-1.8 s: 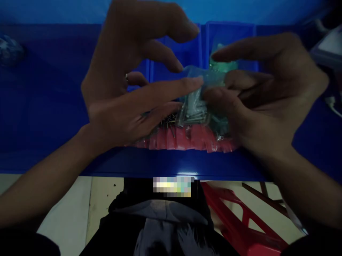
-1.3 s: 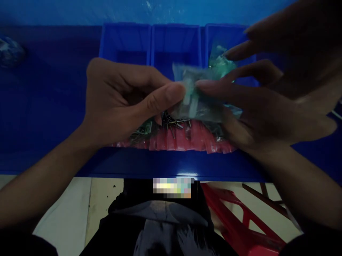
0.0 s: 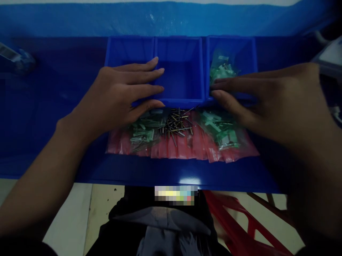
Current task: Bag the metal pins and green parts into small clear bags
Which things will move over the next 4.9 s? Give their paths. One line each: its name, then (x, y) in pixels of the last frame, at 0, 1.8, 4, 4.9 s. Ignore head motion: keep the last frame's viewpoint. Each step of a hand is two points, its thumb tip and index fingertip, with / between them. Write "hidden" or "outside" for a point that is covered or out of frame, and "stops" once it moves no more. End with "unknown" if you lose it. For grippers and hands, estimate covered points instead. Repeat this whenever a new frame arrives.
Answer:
small clear bag of pins and green parts: (216, 121) (193, 97) (193, 85) (223, 64)
left hand: (160, 107)/(169, 92) (173, 105)/(212, 57) unknown
right hand: (219, 96)/(215, 92) (214, 80)/(225, 54) unknown

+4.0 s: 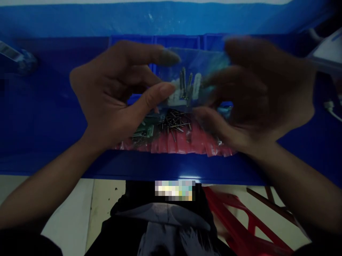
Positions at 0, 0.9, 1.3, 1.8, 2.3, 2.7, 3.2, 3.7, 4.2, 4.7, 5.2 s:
small clear bag of pins and green parts: (190, 80) (219, 61) (219, 61) (219, 61) hidden hidden hidden hidden hidden hidden hidden
small clear bag of pins and green parts: hidden (225, 116) (225, 116) (225, 116) (188, 84) (181, 95) (189, 81) (175, 67) (189, 99) (224, 53) (219, 64)

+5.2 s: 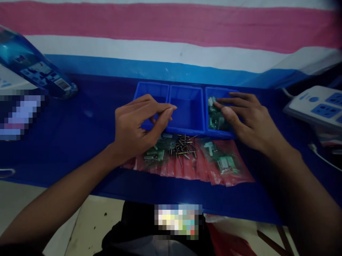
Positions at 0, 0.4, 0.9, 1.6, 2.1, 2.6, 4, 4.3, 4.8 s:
small clear bag of pins and green parts: hidden (157, 147) (192, 132) (215, 122) (192, 113) (229, 108) (219, 121) stops
small clear bag of pins and green parts: (153, 156) (153, 156) (153, 156) (153, 156) (153, 156) (153, 156) (153, 156) (153, 156) (162, 154)
left hand: (174, 111)/(183, 115) (171, 115)/(174, 114) (174, 133)/(184, 116) (182, 132)/(210, 124) (183, 123)/(183, 124) (180, 116)/(188, 121) (170, 114)/(174, 112) (173, 129)/(176, 116) (172, 126)/(175, 113)
right hand: (222, 112)/(212, 107) (174, 176)/(165, 160) (209, 135)/(200, 126) (206, 135)/(213, 124) (201, 140)/(209, 114) (231, 122)/(246, 95) (179, 180)/(165, 163) (175, 182)/(162, 170) (180, 174)/(169, 166)

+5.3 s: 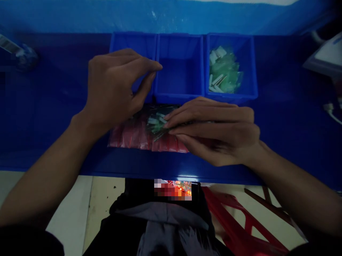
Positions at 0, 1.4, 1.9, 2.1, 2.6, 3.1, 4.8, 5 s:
small clear bag of pins and green parts: hidden (193, 80) (198, 70) (189, 87) (228, 54) (224, 73) hidden hidden
small clear bag of pins and green parts: (158, 125) (166, 125) (166, 125) (166, 125) (166, 125) (166, 125) (184, 76) (188, 96)
left hand: (159, 81)/(162, 68) (159, 77)/(159, 52) unknown
right hand: (179, 139)/(174, 144) (213, 81)/(209, 66) (205, 88)/(215, 75) (214, 85)/(224, 38) (244, 56)/(262, 9) (230, 68)/(232, 60) (199, 99)/(203, 51) (198, 106)/(200, 81)

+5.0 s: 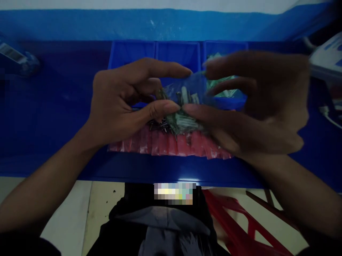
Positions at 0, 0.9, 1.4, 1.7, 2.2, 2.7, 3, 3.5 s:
small clear bag of pins and green parts: (184, 105) (194, 103) (231, 68) (221, 78) stops
small clear bag of pins and green parts: (225, 137) (225, 137) (225, 137) (225, 137) (225, 137) (225, 137) (223, 130) (218, 114)
left hand: (181, 106)/(187, 71) (180, 106)/(189, 47) (167, 78)/(176, 55) (165, 80)/(176, 58) (162, 82)/(172, 60) (159, 80)/(170, 58) (160, 77)/(171, 59) (167, 97)/(188, 59)
right hand: (195, 113)/(196, 89) (196, 111)/(189, 89) (225, 69)/(232, 50) (220, 69)/(227, 53) (223, 91)/(209, 75) (240, 146)/(212, 133) (243, 147)/(209, 133) (232, 102)/(224, 81)

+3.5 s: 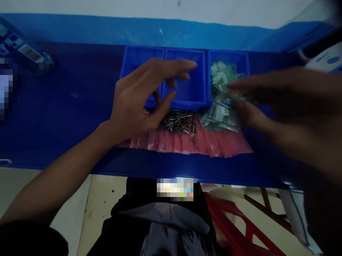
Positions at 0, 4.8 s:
left hand: (177, 98)/(200, 67) (173, 84)/(184, 81)

